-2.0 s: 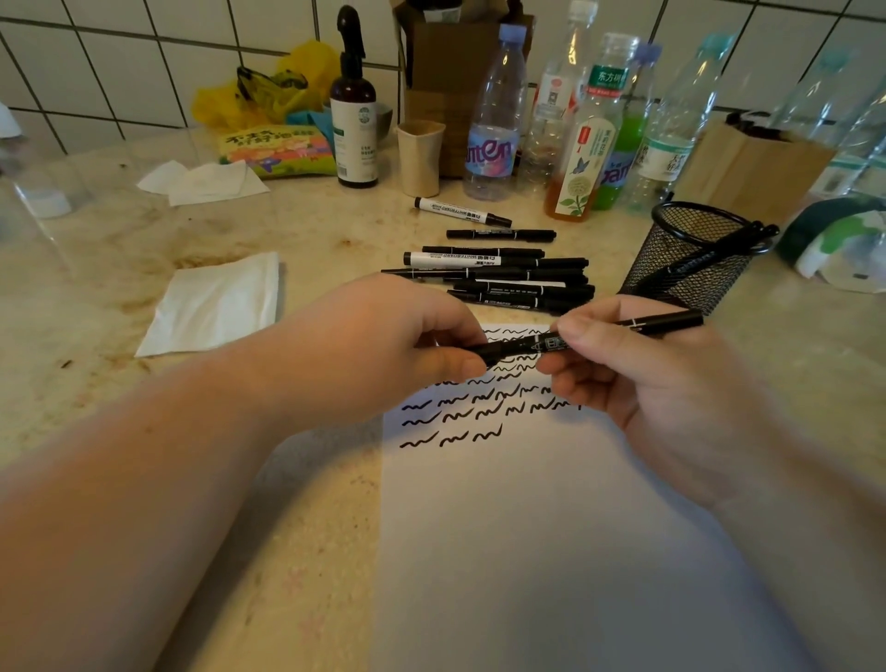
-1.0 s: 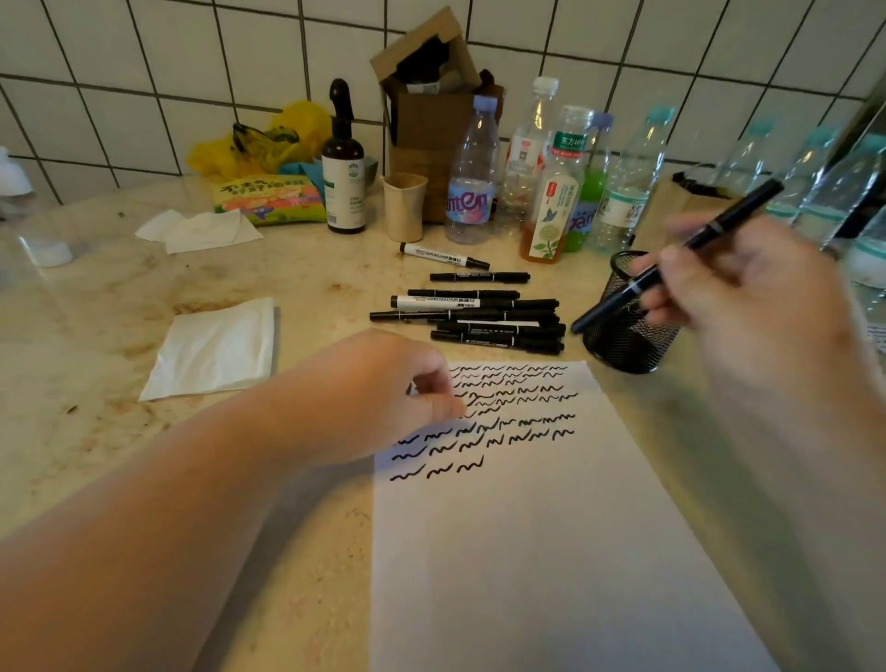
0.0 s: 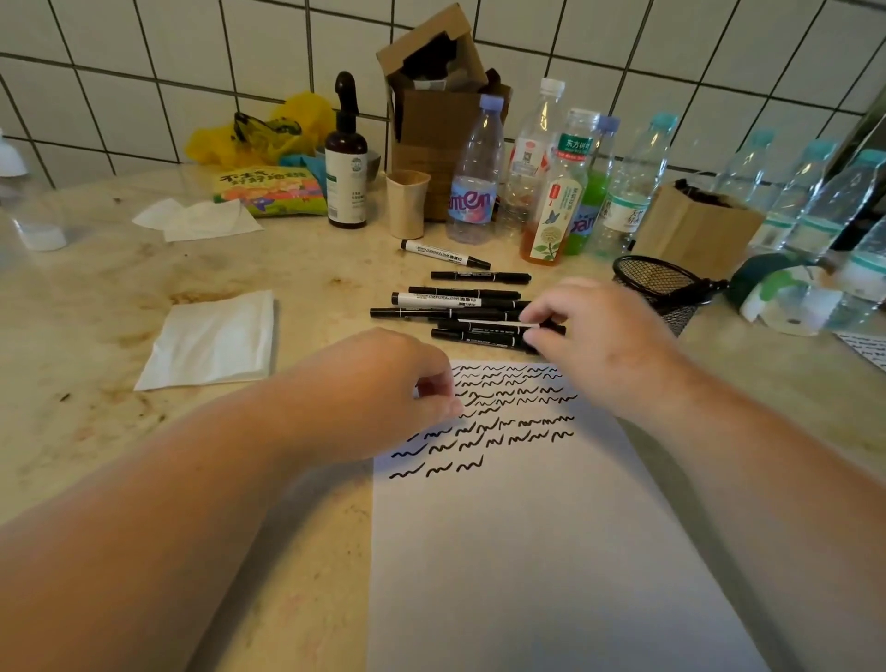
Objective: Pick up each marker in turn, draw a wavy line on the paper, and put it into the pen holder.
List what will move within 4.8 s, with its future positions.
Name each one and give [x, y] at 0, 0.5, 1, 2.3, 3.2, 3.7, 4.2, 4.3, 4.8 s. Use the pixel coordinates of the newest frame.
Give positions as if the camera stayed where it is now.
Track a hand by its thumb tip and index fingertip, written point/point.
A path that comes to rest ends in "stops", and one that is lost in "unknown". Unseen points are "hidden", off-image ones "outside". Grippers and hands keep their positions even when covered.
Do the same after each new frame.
black marker: [494, 339] [496, 346] [560, 378] [585, 408] [589, 405] [612, 386] [574, 381] [563, 384] [562, 388]
left hand: [467, 400]/[458, 405] [471, 402]/[461, 402] [489, 376]/[486, 390] [463, 394]/[432, 418] [462, 395]/[435, 416] [461, 393]/[452, 409] [470, 397]/[475, 399] [478, 399]/[486, 398] [495, 395]/[494, 411]
right hand: [527, 326]/[520, 316] [515, 345]/[517, 343] [534, 403]/[526, 399] [528, 415]/[537, 436] [538, 409]/[542, 431] [562, 381]/[567, 406] [574, 369]/[553, 377] [558, 376]/[545, 379] [569, 386]/[542, 372]

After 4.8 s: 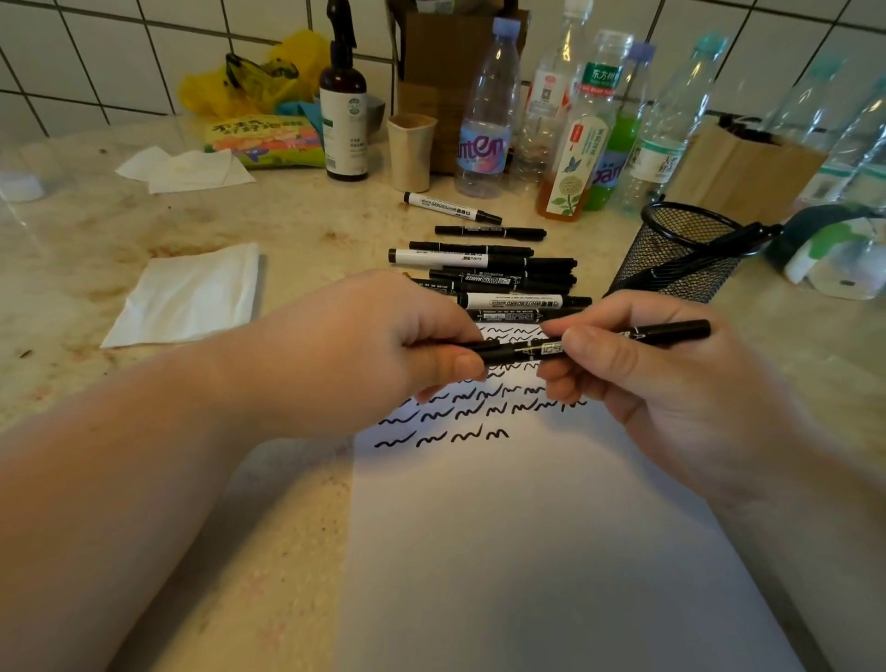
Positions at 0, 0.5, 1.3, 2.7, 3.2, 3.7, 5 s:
black marker: [574, 345] [574, 326] [739, 200] hidden hidden hidden hidden
black marker: [519, 316] [519, 316] [519, 316] [602, 317] [614, 370] [656, 350] [643, 363]
left hand: [495, 356]/[495, 375] [488, 350]/[483, 359] [468, 353]/[466, 367] [504, 369]/[505, 357] [530, 405]/[506, 420] [492, 353]/[466, 371] [473, 362]/[458, 381]
right hand: [584, 344]/[552, 328] [590, 315]/[555, 308] [764, 131]/[730, 172] [573, 343]/[549, 324] [555, 364]/[550, 379] [584, 349]/[580, 373] [573, 370]/[587, 395]

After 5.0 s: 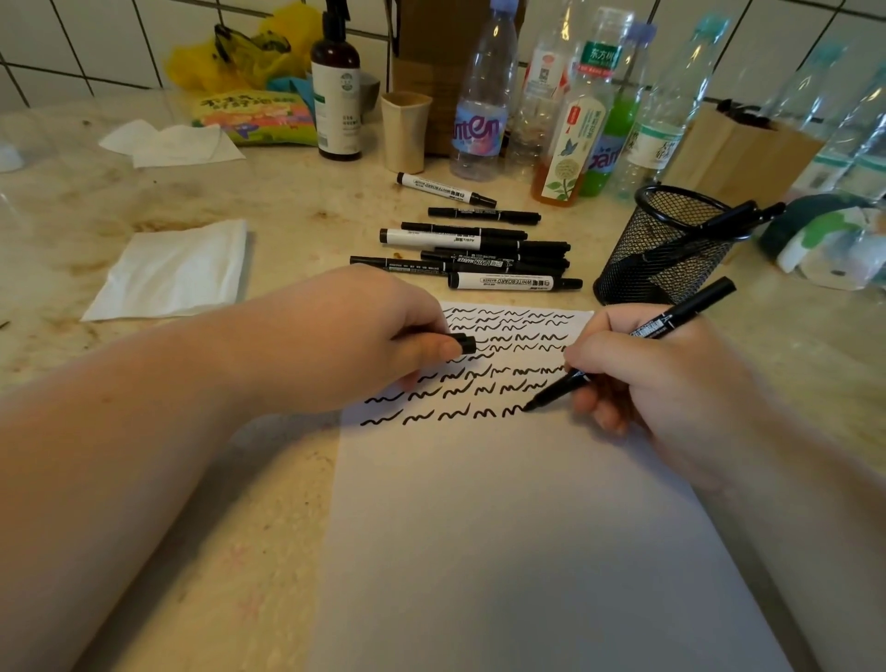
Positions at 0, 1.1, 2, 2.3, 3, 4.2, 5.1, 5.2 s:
black marker: [631, 344] [580, 315] [635, 251] [815, 151] hidden hidden hidden hidden
white marker with black cap: [514, 281] [514, 281] [514, 281] [514, 281] [514, 281] [600, 316] [644, 335] [637, 345]
left hand: [462, 341]/[446, 361] [484, 340]/[473, 352] [480, 340]/[471, 341] [468, 345]/[460, 345] [464, 348]/[451, 354] [508, 334]/[506, 328] [476, 345]/[460, 354] [457, 344]/[453, 347]
right hand: [562, 351]/[575, 374] [558, 314]/[559, 312] [631, 244]/[610, 235] [827, 114]/[783, 131] [571, 231]/[570, 230] [546, 337]/[566, 324] [591, 328]/[583, 359] [579, 335]/[588, 368]

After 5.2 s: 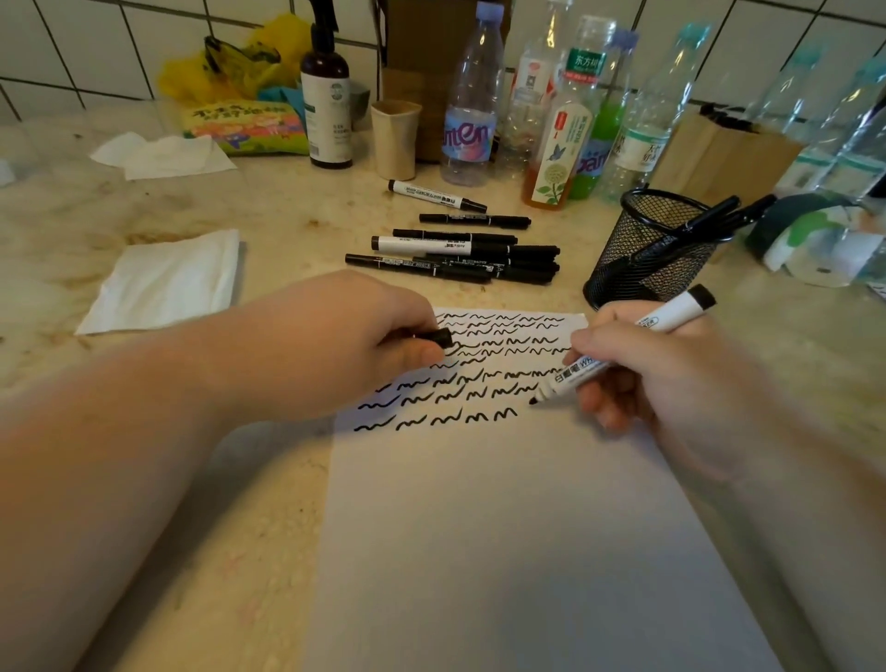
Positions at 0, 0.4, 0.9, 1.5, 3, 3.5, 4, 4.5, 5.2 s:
white marker with black cap: [623, 346] [615, 354] [621, 352] [639, 336] [562, 324] [742, 204] [674, 222] stops
black marker: [417, 267] [417, 267] [417, 267] [417, 267] [417, 267] [417, 267] [417, 267] [417, 267] [458, 249]
left hand: [448, 349]/[445, 352] [446, 354]/[443, 358] [446, 354]/[444, 356] [448, 356]/[448, 354] [486, 325]/[489, 335] [459, 340]/[452, 351] [458, 341]/[448, 355] stops
right hand: [567, 338]/[575, 370] [560, 350]/[575, 382] [568, 347]/[577, 375] [582, 324]/[587, 357] [561, 311]/[542, 309] [760, 190]/[747, 176] [741, 149]/[749, 148] [487, 272]/[478, 263] [463, 278]/[477, 292]

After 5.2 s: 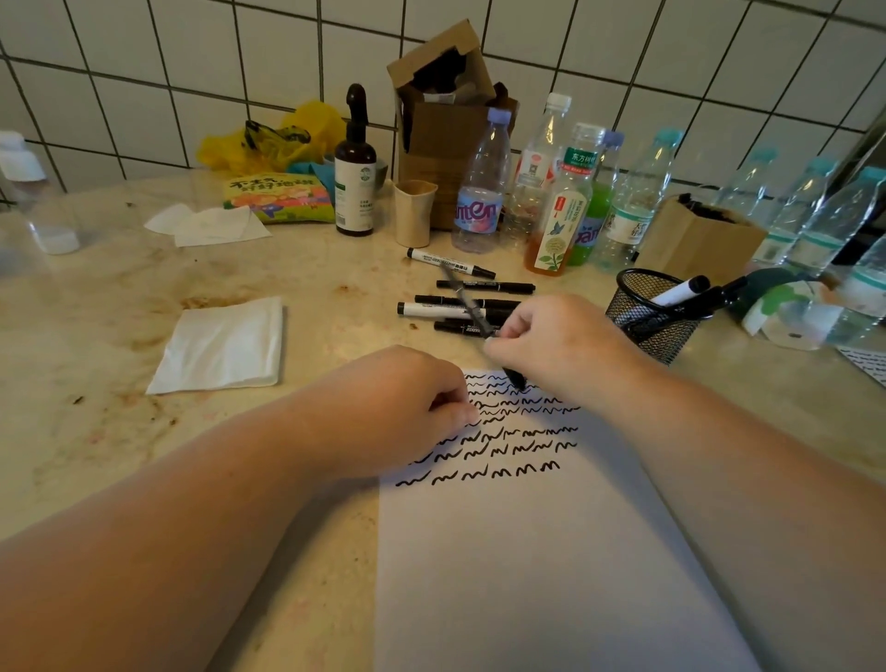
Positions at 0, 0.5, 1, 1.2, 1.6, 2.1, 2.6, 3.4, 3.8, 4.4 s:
black marker: [482, 323] [591, 382] [607, 409] [706, 372] [640, 397] [638, 403] [642, 401] [648, 381] [604, 387] [582, 393]
left hand: [482, 404]/[471, 417] [516, 413]/[509, 400] [543, 426]/[521, 457] [520, 418]/[483, 439] [492, 422]/[470, 418] [482, 410]/[469, 417] [481, 412]/[470, 413] [491, 411]/[482, 411] [500, 411]/[494, 407] [516, 405]/[499, 421]
right hand: [485, 346]/[497, 359] [558, 373]/[538, 380] [569, 405]/[547, 413] [658, 359]/[634, 375] [595, 394]/[598, 421] [594, 404]/[599, 430] [599, 403]/[602, 431] [602, 368]/[601, 386] [602, 373]/[575, 381] [580, 390]/[558, 376]

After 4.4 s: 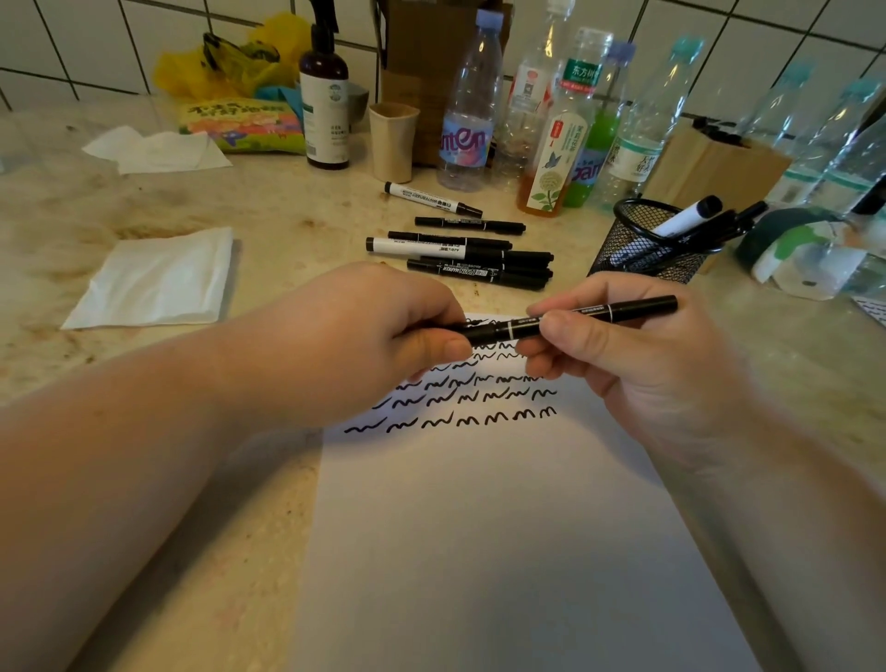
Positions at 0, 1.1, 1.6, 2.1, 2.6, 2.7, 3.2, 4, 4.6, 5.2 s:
black marker: [556, 323] [738, 157] hidden hidden hidden hidden hidden hidden hidden hidden
black marker: [475, 273] [475, 273] [475, 273] [475, 282] [574, 302] [568, 313] [604, 350] [647, 336] [651, 336] [663, 328]
left hand: [480, 340]/[462, 359] [447, 338]/[452, 330] [443, 335]/[438, 349] [436, 325]/[449, 336] [482, 339]/[484, 334] [490, 352]/[490, 338] [493, 386]/[459, 422] [448, 351]/[426, 364] stops
right hand: [554, 320]/[531, 305] [738, 130]/[721, 179] [514, 237]/[504, 237] [488, 276]/[485, 270] [532, 326]/[526, 312] [519, 327]/[520, 310] [559, 355]/[572, 360] [604, 346]/[608, 370] [606, 342]/[614, 365] [623, 335]/[629, 355]

